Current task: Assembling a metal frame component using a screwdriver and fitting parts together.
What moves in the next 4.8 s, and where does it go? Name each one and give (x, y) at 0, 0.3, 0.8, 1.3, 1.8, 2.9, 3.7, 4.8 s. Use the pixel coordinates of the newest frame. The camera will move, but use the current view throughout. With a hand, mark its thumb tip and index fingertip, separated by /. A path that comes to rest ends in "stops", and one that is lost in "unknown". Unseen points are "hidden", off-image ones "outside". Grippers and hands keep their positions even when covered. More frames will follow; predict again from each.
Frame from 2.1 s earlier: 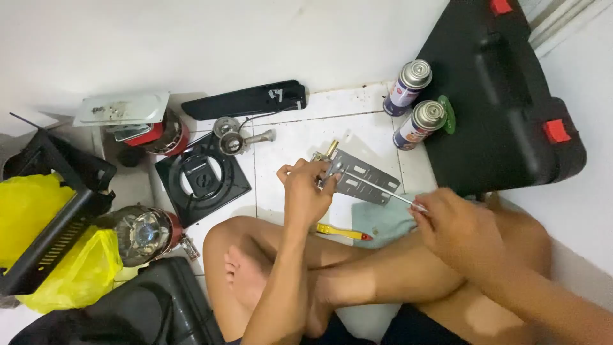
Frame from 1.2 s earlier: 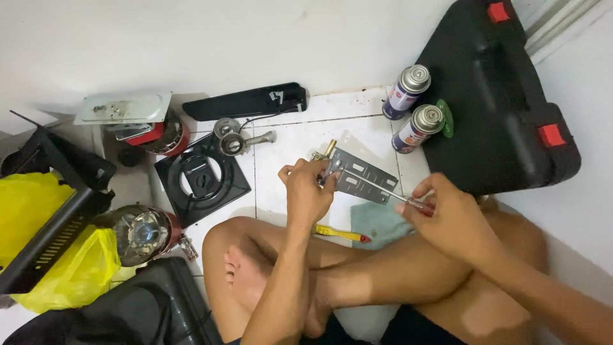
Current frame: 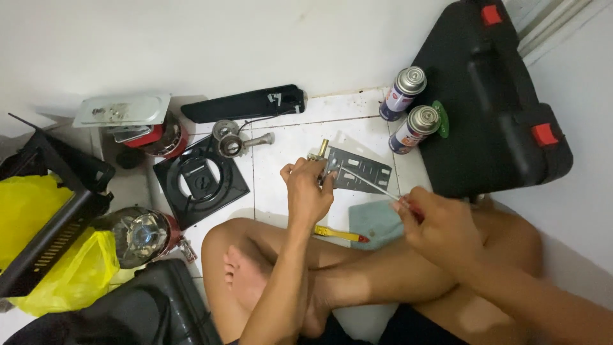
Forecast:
red-handled screwdriver: (395, 197) (393, 195) (389, 196) (390, 197) (392, 197) (381, 197) (379, 200) (388, 204)
right hand: (398, 206)/(405, 209) (407, 205)/(402, 198) (395, 203)/(405, 211) (392, 204)/(401, 212) (397, 209)/(410, 208) (387, 209)/(394, 210) (384, 211)/(391, 204) (395, 213)/(406, 214)

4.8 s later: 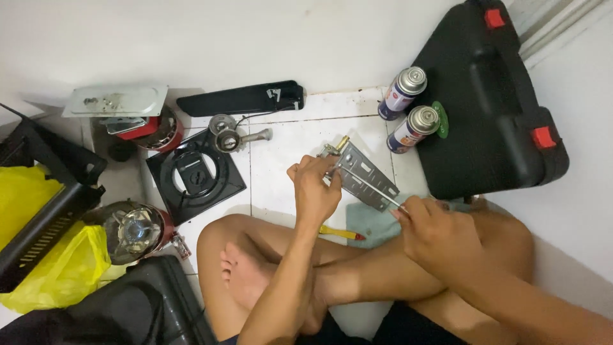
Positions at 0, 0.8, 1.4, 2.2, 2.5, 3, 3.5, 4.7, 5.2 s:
gray metal stove frame with gas valve: (362, 176) (347, 158) (361, 156) (372, 163) (370, 163) (357, 151) (357, 152) (360, 156) (361, 159)
red-handled screwdriver: (393, 202) (393, 204) (378, 207) (358, 215) (350, 213) stops
left hand: (337, 175)/(341, 161) (339, 171)/(339, 161) (331, 174)/(339, 160) (326, 173)/(326, 169) (327, 172)/(326, 170) (318, 173)/(316, 170) stops
right hand: (400, 211)/(411, 212) (401, 219)/(413, 207) (385, 218)/(391, 213) (357, 225)/(365, 228) (357, 220)/(356, 237) (349, 222)/(361, 220) (354, 218)/(361, 226) (357, 220)/(353, 229) (356, 218)/(352, 226)

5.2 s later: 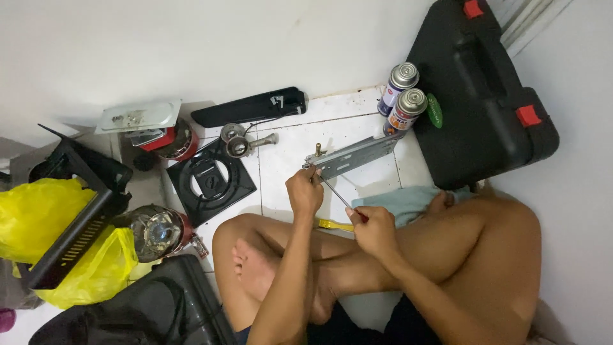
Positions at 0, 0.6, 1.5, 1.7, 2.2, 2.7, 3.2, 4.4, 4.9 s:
gray metal stove frame with gas valve: (355, 156) (352, 154) (360, 165) (360, 166) (356, 167) (354, 170) (353, 169) (349, 161) (351, 163)
red-handled screwdriver: (350, 206) (351, 207) hidden hidden hidden hidden hidden (405, 214) (405, 214)
left hand: (315, 171)/(315, 168) (312, 172)/(311, 170) (334, 190)/(342, 186) (337, 200)/(344, 198) (315, 197)/(318, 186) (319, 199)/(323, 193) (316, 195)/(315, 190) (275, 180)/(296, 187) (296, 187)/(297, 178)
right hand: (353, 213)/(350, 221) (353, 217)/(357, 218) (367, 161)/(363, 178) (366, 177)/(360, 179) (366, 180)/(363, 183) (363, 180)/(362, 183) (360, 183)/(366, 202) (344, 192)/(344, 189) (353, 182)/(357, 184)

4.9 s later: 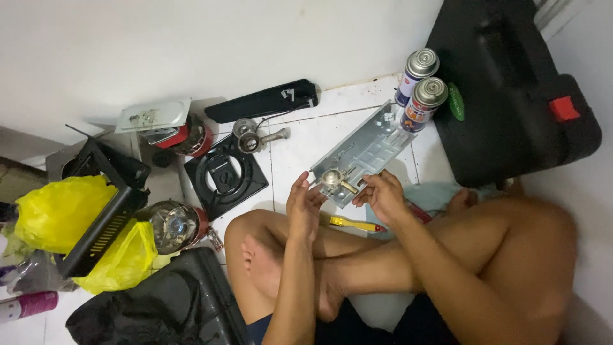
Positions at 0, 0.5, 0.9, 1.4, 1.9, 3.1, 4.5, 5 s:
left hand: (305, 182)/(307, 172) (300, 183)/(315, 175) (306, 178)/(322, 180) (296, 172)/(316, 192) (291, 172)/(307, 188) (290, 180)/(306, 181) (292, 184)/(309, 176) (304, 192)/(304, 179)
right hand: (364, 176)/(369, 178) (367, 171)/(379, 190) (370, 169)/(380, 187) (362, 179)/(361, 175) (360, 180)/(359, 174) (363, 176)/(364, 172) stops

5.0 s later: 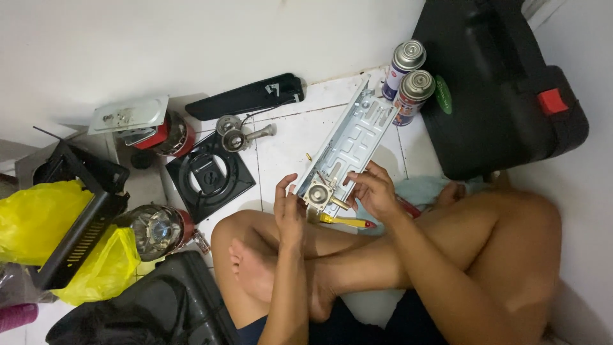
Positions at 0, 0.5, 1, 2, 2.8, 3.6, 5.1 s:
left hand: (292, 192)/(291, 178) (278, 182)/(296, 182) (290, 184)/(292, 185) stops

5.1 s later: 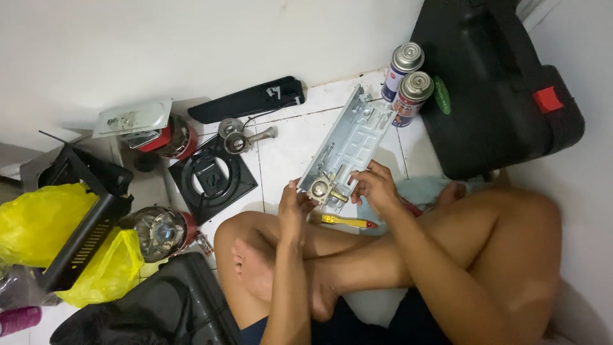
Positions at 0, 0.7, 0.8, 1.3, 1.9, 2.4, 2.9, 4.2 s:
left hand: (289, 181)/(303, 179) (290, 179)/(297, 184) (292, 180)/(296, 185) (272, 182)/(285, 182) (289, 186)/(302, 176) (301, 186)/(304, 178) (292, 181)/(297, 183) (299, 182)/(303, 178)
right hand: (354, 173)/(355, 171) (354, 173)/(355, 170) (355, 173)/(355, 170) (352, 176)/(351, 173) (359, 171)/(359, 167) (360, 169)/(361, 166) (357, 171)/(357, 169) (363, 165)/(368, 167)

